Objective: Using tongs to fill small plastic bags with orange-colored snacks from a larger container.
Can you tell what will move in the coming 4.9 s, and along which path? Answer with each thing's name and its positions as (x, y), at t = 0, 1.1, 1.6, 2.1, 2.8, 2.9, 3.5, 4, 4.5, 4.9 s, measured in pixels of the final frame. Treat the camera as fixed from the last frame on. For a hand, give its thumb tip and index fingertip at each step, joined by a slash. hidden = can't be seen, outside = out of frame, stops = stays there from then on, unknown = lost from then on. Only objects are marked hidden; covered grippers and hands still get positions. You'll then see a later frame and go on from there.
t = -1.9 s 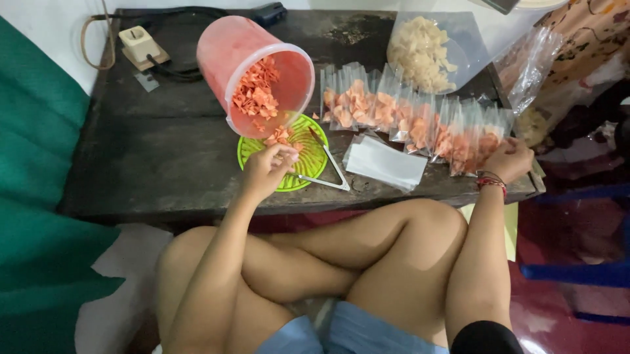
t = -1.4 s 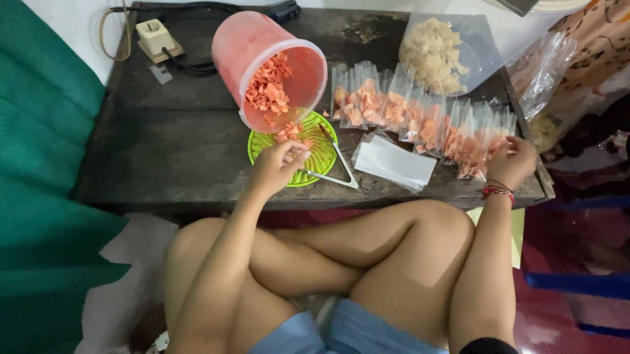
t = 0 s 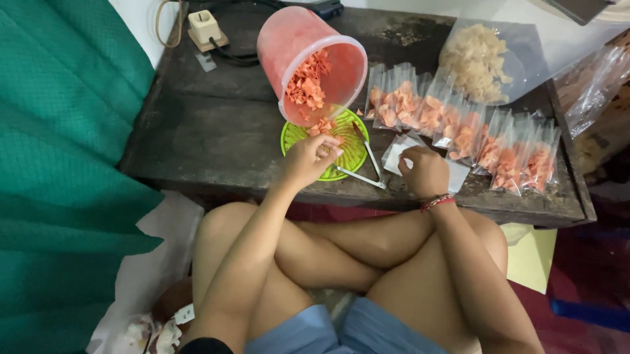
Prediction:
small clear plastic bag: (418, 160) (355, 147) (344, 137) (355, 158) (354, 158) (352, 157) (340, 139) (336, 127) stops
left hand: (338, 154)/(338, 145) (348, 149)/(350, 149) (364, 162)/(370, 152) (370, 177)/(375, 154) (328, 160)/(333, 137) (332, 160)/(342, 136) (321, 159)/(326, 131) (323, 154)/(321, 133) stops
right hand: (403, 159)/(403, 159) (374, 157)/(370, 145) (381, 160)/(359, 146) (365, 178)/(363, 168) (370, 174)/(373, 149) (366, 174)/(367, 149) (364, 116)/(371, 108) (368, 110)/(367, 114) (366, 110)/(363, 110) (372, 107)/(370, 109)

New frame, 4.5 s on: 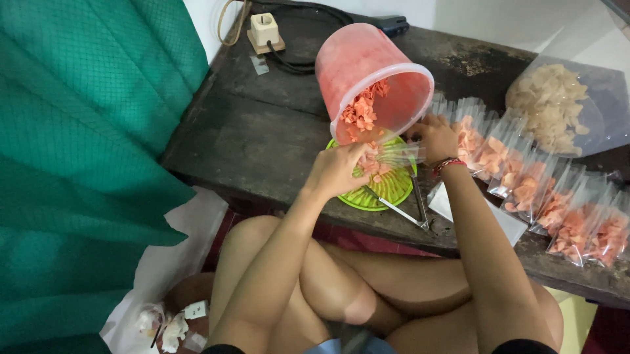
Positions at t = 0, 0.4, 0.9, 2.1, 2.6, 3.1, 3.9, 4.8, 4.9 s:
small clear plastic bag: (391, 155) (391, 156) (392, 155) (386, 153) (370, 148) (358, 137) stops
metal tongs: (408, 204) (408, 204) (408, 204) (408, 204) (408, 204) (400, 198) (381, 103) (384, 102) (389, 117)
left hand: (366, 176)/(369, 155) (364, 177)/(368, 155) (365, 177)/(367, 155) (364, 177)/(366, 155) (361, 170)/(358, 149) (346, 162)/(339, 144) stops
right hand: (414, 136)/(411, 135) (421, 133)/(418, 134) (422, 132)/(418, 134) (407, 136)/(418, 136) (421, 173)/(426, 178) (399, 212)/(419, 192) (393, 107)/(403, 76) (386, 115)/(403, 95) (393, 125)/(407, 108)

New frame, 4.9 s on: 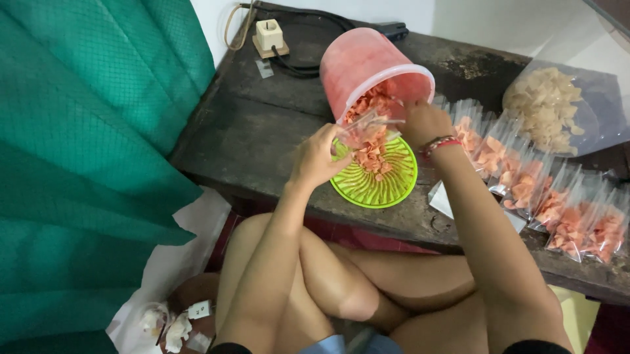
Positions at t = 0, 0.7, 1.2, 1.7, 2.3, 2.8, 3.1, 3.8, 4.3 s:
small clear plastic bag: (364, 130) (369, 133) (364, 142) (367, 148) (364, 149) (359, 146) (359, 141) stops
metal tongs: (394, 114) (419, 125) (423, 136) (452, 137) (427, 134) (408, 184) (389, 188) (415, 183) (407, 177)
left hand: (353, 156)/(344, 136) (349, 160)/(342, 140) (339, 173)/(335, 158) (332, 176)/(334, 157) (338, 179)/(339, 160) (350, 175)/(343, 147) (352, 171)/(343, 145) stops
right hand: (397, 123)/(411, 107) (427, 131)/(430, 125) (437, 142)/(436, 135) (489, 138)/(486, 132) (460, 127)/(456, 121) (414, 200)/(431, 189) (388, 201)/(408, 197) (432, 190)/(431, 205) (424, 179)/(425, 194)

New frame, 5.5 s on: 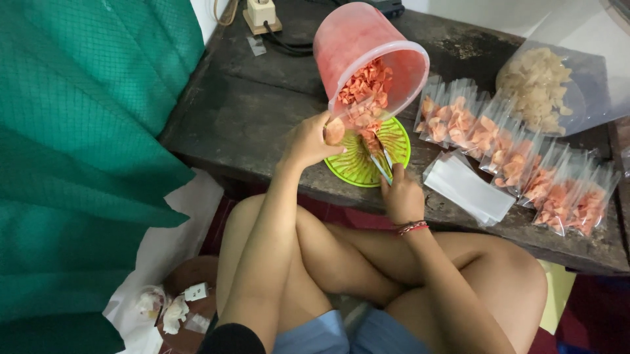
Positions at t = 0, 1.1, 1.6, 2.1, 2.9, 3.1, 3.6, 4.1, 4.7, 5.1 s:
small clear plastic bag: (353, 120) (359, 137) (361, 136) (367, 134) (361, 120) stops
metal tongs: (382, 161) (443, 113) (430, 108) (423, 88) (445, 118) (422, 152) (422, 150) (437, 155) (433, 143) (421, 160)
left hand: (345, 149)/(334, 125) (331, 165)/(329, 141) (339, 167)/(337, 140) (359, 164)/(356, 131) (362, 156)/(351, 132) stops
right hand: (382, 178)/(396, 172) (480, 116)/(474, 122) (463, 96)/(462, 106) (445, 77)/(475, 86) (474, 116)/(486, 113) (436, 173)/(441, 148) (436, 169)/(436, 143) (456, 170)/(451, 144) (449, 159)/(451, 135) (423, 178)/(436, 156)

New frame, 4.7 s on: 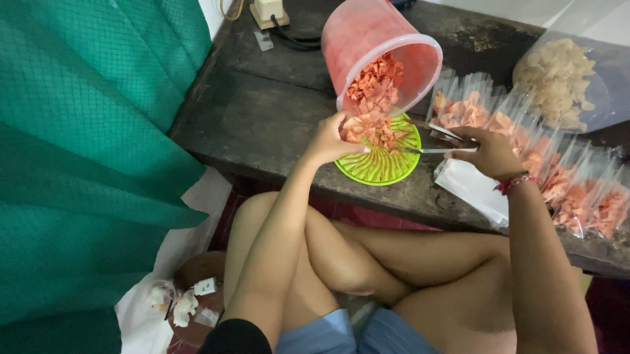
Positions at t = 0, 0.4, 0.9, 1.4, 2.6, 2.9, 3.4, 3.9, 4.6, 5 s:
metal tongs: (438, 141) (425, 158) (410, 163) (407, 163) (444, 91) (434, 85) (431, 145) (404, 164) (398, 156) (397, 159)
left hand: (365, 152)/(354, 128) (365, 152)/(353, 128) (365, 149)/(353, 128) (361, 149)/(351, 126) (359, 155)/(353, 131) (363, 157)/(355, 130) (371, 145)/(362, 114) (371, 125)/(362, 115) (368, 126)/(361, 112) (364, 126)/(357, 113)
right hand: (454, 157)/(456, 132) (427, 177)/(441, 154) (410, 178)/(423, 162) (412, 178)/(419, 163) (482, 91)/(485, 85) (467, 81)/(477, 77) (455, 161)/(457, 158) (400, 180)/(419, 169) (396, 171)/(411, 155) (396, 172)/(406, 158)

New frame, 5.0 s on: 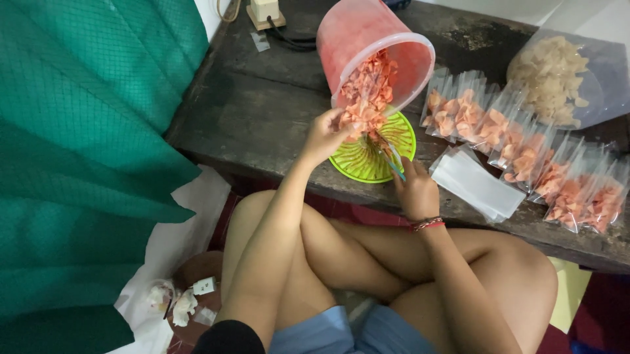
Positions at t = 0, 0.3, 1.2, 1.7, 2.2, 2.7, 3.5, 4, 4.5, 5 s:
small clear plastic bag: (362, 108) (362, 107) (363, 108) (362, 107) (364, 109) (366, 120) (367, 132) (365, 114) (359, 115) (358, 111)
metal tongs: (393, 159) (396, 160) (400, 156) (390, 163) (390, 163) (407, 154) (435, 120) (449, 105) (425, 157) (406, 148)
left hand: (359, 127)/(352, 114) (355, 126)/(349, 114) (355, 127)/(349, 115) (354, 128)/(348, 116) (358, 129)/(351, 118) (365, 141)/(359, 125) (364, 152)/(368, 133) (362, 139)/(359, 129) (368, 134)/(358, 119) (362, 129)/(351, 116)
right hand: (392, 172)/(401, 158) (396, 171)/(405, 159) (407, 170)/(413, 166) (390, 178)/(400, 166) (390, 176)/(397, 165) (410, 169)/(417, 160) (453, 143)/(461, 122) (469, 129)/(476, 113) (431, 171)/(432, 150) (407, 160)/(419, 152)

